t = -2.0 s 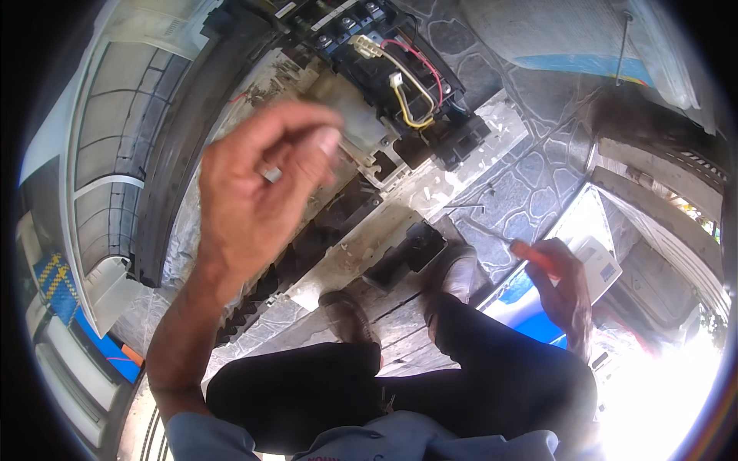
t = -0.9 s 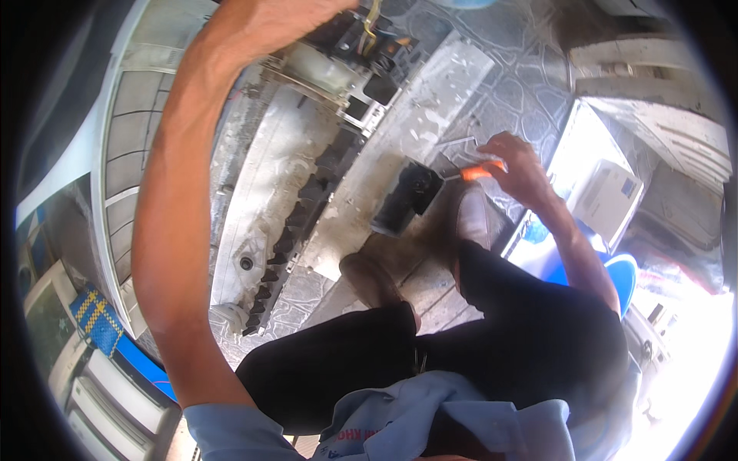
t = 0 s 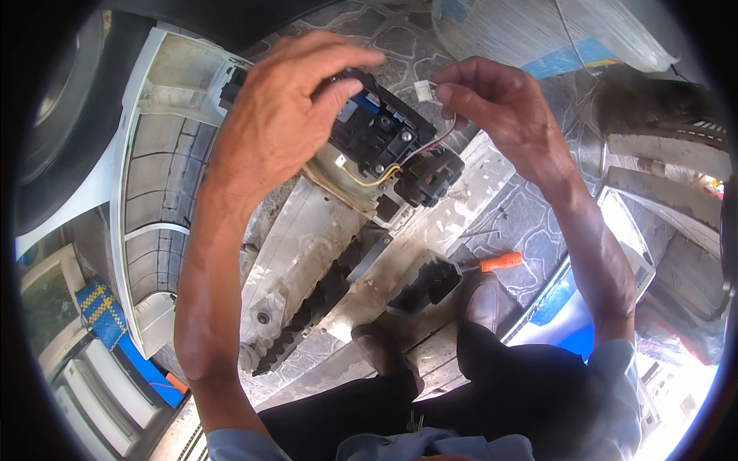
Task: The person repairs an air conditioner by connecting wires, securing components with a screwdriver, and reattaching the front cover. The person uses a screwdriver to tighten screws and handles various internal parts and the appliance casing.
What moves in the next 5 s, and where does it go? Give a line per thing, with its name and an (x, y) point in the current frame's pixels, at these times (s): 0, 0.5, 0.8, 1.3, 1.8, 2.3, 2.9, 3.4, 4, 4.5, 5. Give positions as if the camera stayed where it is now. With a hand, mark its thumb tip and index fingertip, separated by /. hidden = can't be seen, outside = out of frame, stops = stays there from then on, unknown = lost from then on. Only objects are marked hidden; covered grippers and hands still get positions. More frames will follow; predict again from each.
red and white wire bundle with white connector: (447, 121) (439, 127) (443, 122) (462, 130) (470, 138) (444, 193) (430, 101) (406, 112) (430, 91) (434, 95) (448, 120)
thin black wire: hidden (380, 68) (374, 84) (390, 114) (413, 160) (352, 117) (286, 79) (316, 109) (319, 54) (309, 106) (292, 92)
left hand: (349, 81)/(370, 55) (348, 97)/(364, 72) (361, 83)/(378, 66) (366, 95)/(356, 83) (388, 184)/(397, 168) (304, 56)/(312, 45) (258, 88)/(261, 77) (253, 117)/(259, 99) (274, 61)/(281, 40) (241, 114)/(249, 100) (229, 131)/(235, 107)
right hand: (444, 91)/(437, 91) (416, 87)/(416, 86) (433, 93)/(428, 87) (463, 107)/(454, 99) (472, 122)/(465, 107) (448, 221)/(453, 190) (377, 51)/(388, 76) (416, 105)/(386, 89) (383, 98)/(380, 88) (379, 111)/(377, 100) (384, 91)/(390, 87)

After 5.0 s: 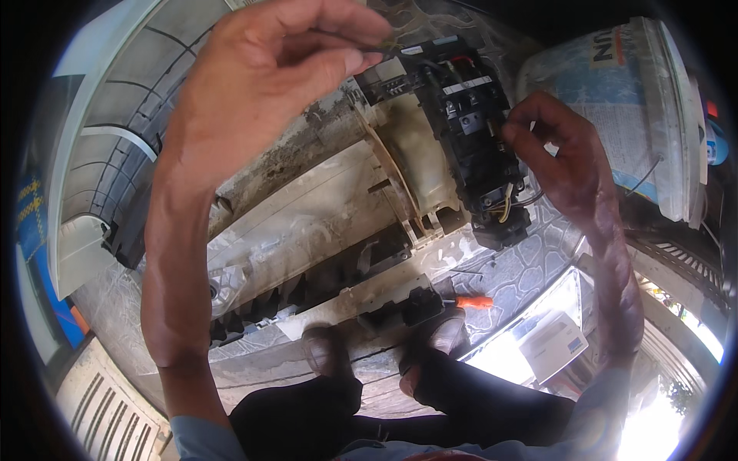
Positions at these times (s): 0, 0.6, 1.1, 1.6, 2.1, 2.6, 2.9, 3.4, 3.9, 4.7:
red and white wire bundle with white connector: (537, 184) (542, 180) (537, 208) (525, 189) (533, 180) (538, 180) (536, 178) (531, 185) (553, 167) (536, 142)
thin black wire: (444, 71) (477, 56) (487, 139) (470, 126) (459, 121) (442, 138) (462, 127) (449, 150) (449, 135) (507, 63)
left hand: (351, 58)/(378, 38) (378, 67)/(415, 24) (335, 133)/(359, 85) (404, 140)/(405, 107) (412, 130)/(417, 107) (399, 151)/(403, 143) (413, 127)/(419, 115) (413, 168)/(415, 158) (397, 166)/(408, 142) (505, 22)/(502, 6)
right hand: (511, 131)/(512, 129) (531, 130)/(526, 138) (516, 156)/(516, 147) (502, 132)/(500, 120) (501, 134)/(494, 123) (504, 136)/(504, 119) (503, 137)/(500, 125) (500, 137)/(499, 129) (526, 158)/(526, 125) (517, 132)/(507, 120)

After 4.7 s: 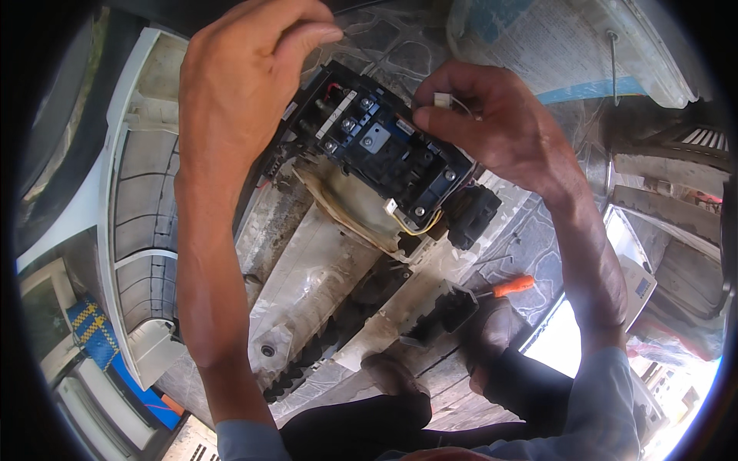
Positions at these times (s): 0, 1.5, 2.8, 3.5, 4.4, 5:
red and white wire bundle with white connector: (461, 111) (513, 149) (464, 187) (460, 188) (472, 164) (468, 150)
thin black wire: (363, 63) (355, 229) (388, 208) (397, 195) (378, 232) (367, 230)
left hand: (326, 31)/(317, 17) (323, 261)/(322, 254) (359, 207)/(345, 205) (361, 195)/(348, 193) (360, 292)/(363, 278) (257, 192)/(254, 169)
right hand: (428, 117)/(423, 107) (464, 157)/(443, 134) (447, 214)/(411, 141) (446, 209)/(416, 174) (475, 151)/(462, 99) (439, 116)/(440, 106)

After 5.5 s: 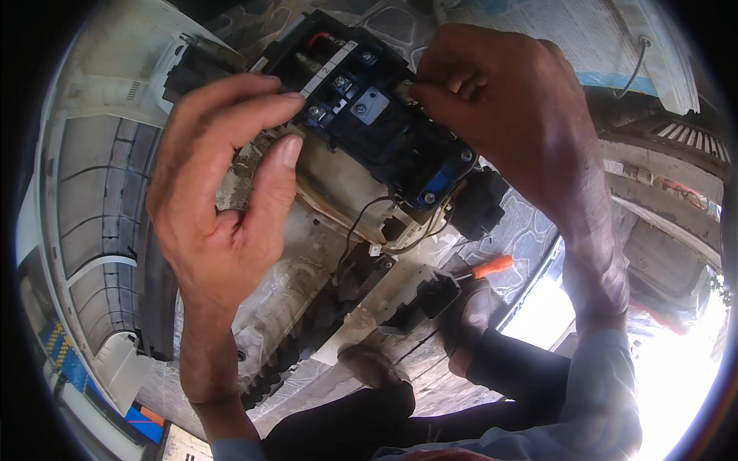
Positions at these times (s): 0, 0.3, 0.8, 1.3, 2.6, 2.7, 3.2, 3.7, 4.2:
red and white wire bundle with white connector: (444, 121) (457, 133) (462, 139) (472, 130) (465, 131) (473, 139) (468, 122) (460, 144) (465, 147)
left hand: (274, 142)/(284, 102) (280, 144)/(294, 108) (284, 142)/(300, 105) (285, 140)/(300, 102) (282, 145)/(299, 108) (283, 142)/(301, 104) (432, 94)/(462, 76) (444, 104)/(440, 93) (433, 115)/(436, 106)
right hand: (431, 89)/(438, 74) (425, 93)/(433, 80) (414, 87)/(437, 81) (419, 89)/(446, 88) (413, 91)/(430, 86) (415, 87)/(433, 84) (471, 151)/(467, 131) (466, 145)/(451, 126) (474, 157)/(457, 139)

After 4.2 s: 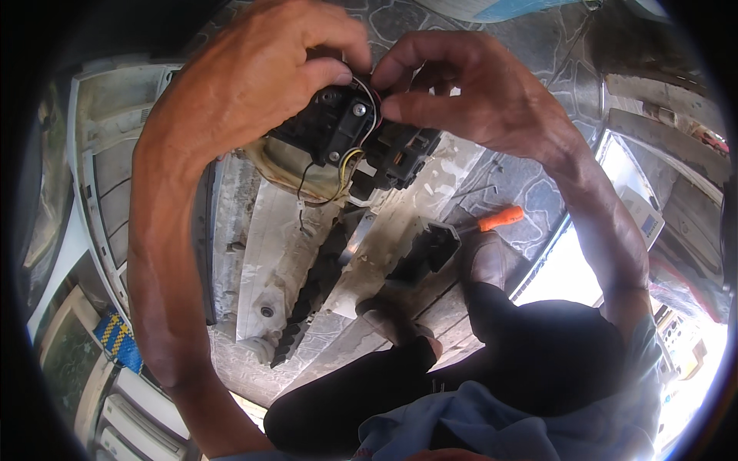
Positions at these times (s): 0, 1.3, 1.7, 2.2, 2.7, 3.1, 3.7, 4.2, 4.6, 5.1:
red and white wire bundle with white connector: (372, 101) (372, 102) (365, 104) (363, 126) (363, 126) (363, 126) (363, 87) (367, 94) (365, 82) (358, 76)
yellow wire with small white connector: (332, 196) (354, 159) (365, 163) (373, 113) (377, 102) (384, 135) (412, 86) (409, 72) (422, 89) (375, 127)
left hand: (339, 81)/(344, 71) (316, 166)/(342, 131) (330, 181)/(357, 140) (338, 81)/(351, 61) (347, 92)/(353, 82) (387, 68)/(386, 59) (361, 195)/(374, 143) (346, 219)/(346, 160) (364, 199)/(366, 140) (357, 204)/(349, 162)
right hand: (391, 108)/(384, 93) (371, 94)/(368, 91) (357, 94)/(349, 93) (381, 106)/(364, 87) (375, 136)/(365, 86) (385, 106)/(375, 105) (393, 114)/(405, 118) (377, 104)/(391, 101) (401, 121)/(399, 112) (362, 148)/(361, 127)

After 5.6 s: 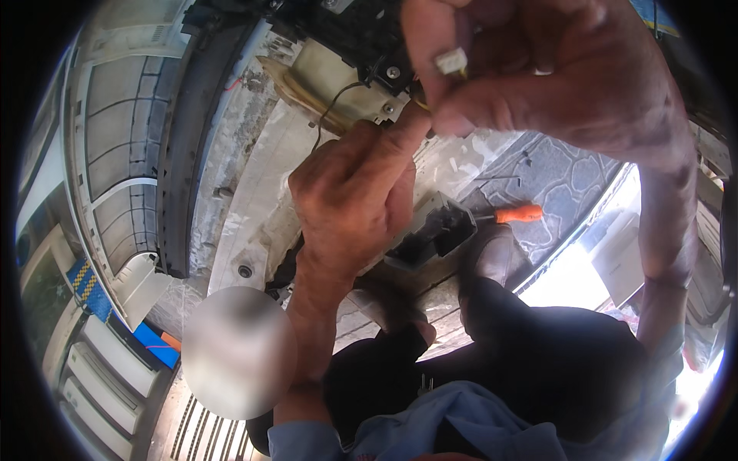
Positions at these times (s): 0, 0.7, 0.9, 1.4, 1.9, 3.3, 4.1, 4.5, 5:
yellow wire with small white connector: (455, 78) (448, 50) (462, 54) (498, 12) (464, 12) (436, 1) (432, 5) (435, 14) (425, 20)
left hand: (394, 141)/(427, 91) (397, 135)/(427, 77) (405, 136)/(441, 74) (395, 141)/(430, 71) (400, 140)/(439, 66) (346, 33)/(395, 1) (332, 50)/(393, 4) (336, 65)/(383, 1) (330, 52)/outside
right hand: (425, 74)/(421, 36) (493, 60)/(480, 40) (501, 65)/(481, 52) (476, 23)/outside outside outside outside outside outside

